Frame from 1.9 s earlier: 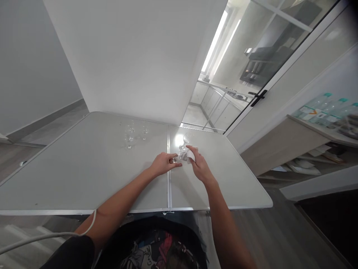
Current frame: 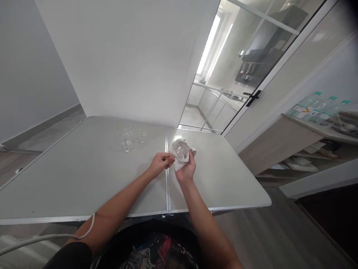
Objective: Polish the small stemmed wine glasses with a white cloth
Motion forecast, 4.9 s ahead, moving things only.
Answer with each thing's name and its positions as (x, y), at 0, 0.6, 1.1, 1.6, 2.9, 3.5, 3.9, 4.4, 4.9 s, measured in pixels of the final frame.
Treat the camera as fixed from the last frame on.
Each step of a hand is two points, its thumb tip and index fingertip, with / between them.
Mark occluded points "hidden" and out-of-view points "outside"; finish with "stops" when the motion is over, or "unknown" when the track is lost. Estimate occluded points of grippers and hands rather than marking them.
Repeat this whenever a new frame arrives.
white cloth: (182, 161) (174, 148) (171, 154) (168, 158) (172, 160) (168, 158) (181, 157) (172, 164) (170, 159)
small stemmed wine glass: (178, 152) (171, 152) (168, 146) (158, 148) (167, 150) (162, 147) (164, 150) (161, 149) (163, 147)
left hand: (175, 157)/(172, 164) (172, 159)/(167, 164) (168, 150)/(165, 153) (167, 149)/(163, 145) (163, 149)/(167, 141) (161, 147)/(159, 139) (167, 150)/(163, 141) (160, 143)/(161, 142) (162, 148)/(157, 138)
right hand: (189, 150)/(181, 148) (174, 153)/(171, 152) (176, 147)/(171, 145) (165, 158)/(164, 154) (169, 162)/(170, 160) (168, 163)/(166, 158) (177, 154)/(175, 152) (170, 163)/(169, 161) (173, 154)/(170, 152)

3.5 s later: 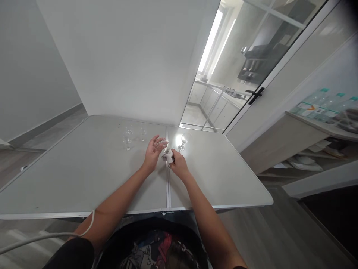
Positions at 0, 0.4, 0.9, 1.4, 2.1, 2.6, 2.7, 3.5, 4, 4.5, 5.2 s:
white cloth: (169, 156) (181, 155) (173, 162) (171, 157) (181, 158) (176, 160) (184, 155) (195, 150) (200, 160) (183, 158) (187, 154)
small stemmed wine glass: (162, 146) (164, 149) (161, 147) (162, 145) (166, 149) (177, 151) (185, 147) (195, 146) stops
small stemmed wine glass: (127, 142) (127, 142) (127, 142) (127, 142) (127, 142) (127, 142) (127, 142) (127, 142) (126, 139) (126, 137) (167, 152)
left hand: (161, 145)/(160, 137) (167, 149)/(164, 140) (160, 142)/(162, 141) (162, 147)/(158, 137) (169, 151)/(161, 139) (176, 161)/(172, 144) (174, 156)/(169, 143) (163, 147)/(163, 149) (139, 137)/(120, 132) (133, 140)/(120, 136) (173, 158)/(171, 145)
right hand: (169, 161)/(167, 156) (177, 153)/(176, 150) (171, 161)/(170, 159) (174, 153)/(170, 150) (172, 156)/(175, 155) (172, 158)/(171, 158) (180, 153)/(180, 155) (192, 148)/(194, 149) (201, 152)/(201, 156) (194, 156)/(192, 152) (196, 153)/(193, 150)

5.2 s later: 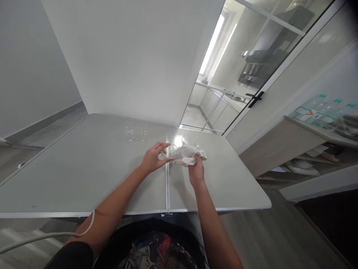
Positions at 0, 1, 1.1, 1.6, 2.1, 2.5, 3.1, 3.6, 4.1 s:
white cloth: (187, 155) (177, 161) (180, 160) (182, 163) (182, 160) (181, 163) (182, 160) (182, 163) (185, 161)
small stemmed wine glass: (167, 152) (175, 162) (176, 160) (177, 164) (179, 160) (176, 163) (178, 161) (178, 163) (181, 160)
left hand: (173, 158)/(171, 145) (176, 167)/(165, 168) (175, 166)/(170, 165) (178, 161)/(169, 170) (177, 167)/(176, 159) (177, 162)/(169, 170) (178, 168)/(177, 161) (175, 170)/(176, 163) (179, 167)/(179, 165)
right hand: (196, 154)/(193, 151) (179, 166)/(173, 156) (182, 160)/(178, 153) (185, 158)/(179, 155) (188, 153)/(185, 151) (184, 156)/(180, 155) (186, 157)/(181, 155) (186, 157)/(182, 158) (189, 157)/(184, 157)

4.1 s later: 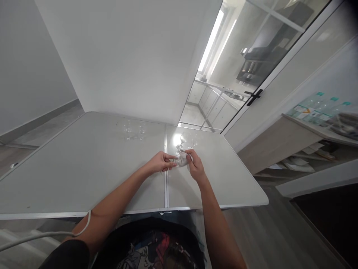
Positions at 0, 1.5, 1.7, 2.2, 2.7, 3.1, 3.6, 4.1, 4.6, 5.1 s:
white cloth: (183, 159) (181, 153) (179, 155) (178, 154) (181, 149) (178, 156) (177, 150) (161, 154) (164, 170) (157, 172)
small stemmed wine glass: (180, 159) (183, 156) (181, 152) (179, 152) (179, 154) (178, 158) (178, 148) (171, 147) (166, 152) (162, 153)
left hand: (178, 165)/(178, 163) (176, 162)/(177, 166) (176, 157)/(176, 163) (177, 159)/(174, 164) (176, 163)/(171, 165) (174, 165)/(171, 169) (175, 156)/(173, 162) (169, 151)/(166, 150) (168, 148)/(168, 145) (166, 152)/(166, 149)
right hand: (188, 155)/(183, 155) (192, 148)/(181, 150) (191, 147)/(179, 151) (184, 151)/(180, 150) (175, 155)/(182, 145) (172, 156)/(181, 161) (192, 141)/(177, 142) (168, 152)/(165, 152) (164, 161)/(165, 162) (159, 164)/(157, 165)

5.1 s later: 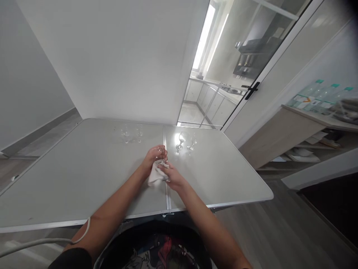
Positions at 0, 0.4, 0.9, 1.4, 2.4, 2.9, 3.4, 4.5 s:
white cloth: (157, 174) (156, 171) (162, 167) (167, 163) (168, 180) (204, 157) (201, 160) (204, 166)
small stemmed wine glass: (161, 155) (158, 156) (153, 150) (155, 149) (159, 154) (212, 144) (204, 144) (202, 145)
small stemmed wine glass: (139, 135) (139, 135) (139, 135) (139, 135) (139, 135) (139, 135) (139, 135) (140, 143)
left hand: (164, 154)/(165, 150) (163, 149)/(161, 148) (158, 146)/(152, 142) (162, 149)/(154, 142) (169, 158)/(162, 149) (157, 147)/(158, 153) (160, 152)/(159, 158) (145, 145)/(137, 140)

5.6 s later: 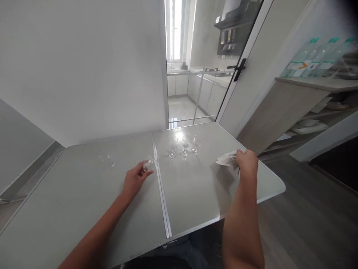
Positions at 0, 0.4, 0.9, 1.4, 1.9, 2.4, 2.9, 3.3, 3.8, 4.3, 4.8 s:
white cloth: (229, 160) (160, 170) (159, 195) (160, 183) (158, 181) (157, 184) (158, 182) (159, 180) (162, 188) (161, 185) (161, 184)
small stemmed wine glass: (148, 166) (156, 176) (153, 194) (157, 180) (156, 179) (153, 182) (160, 178) (156, 181) (158, 187) (158, 184) (158, 183)
left hand: (152, 170)/(148, 162) (156, 183)/(155, 171) (150, 199)/(150, 196) (158, 187)/(157, 175) (156, 182)/(156, 171) (155, 189)/(157, 179) (154, 181)/(155, 171) (154, 184)/(154, 182) (156, 188)/(158, 182) (154, 188)/(158, 181) (156, 187)/(157, 179)
right hand: (238, 150)/(238, 153) (161, 176)/(160, 169) (159, 202)/(148, 187) (160, 180)/(162, 163) (158, 184)/(157, 168) (160, 185)/(155, 171) unknown

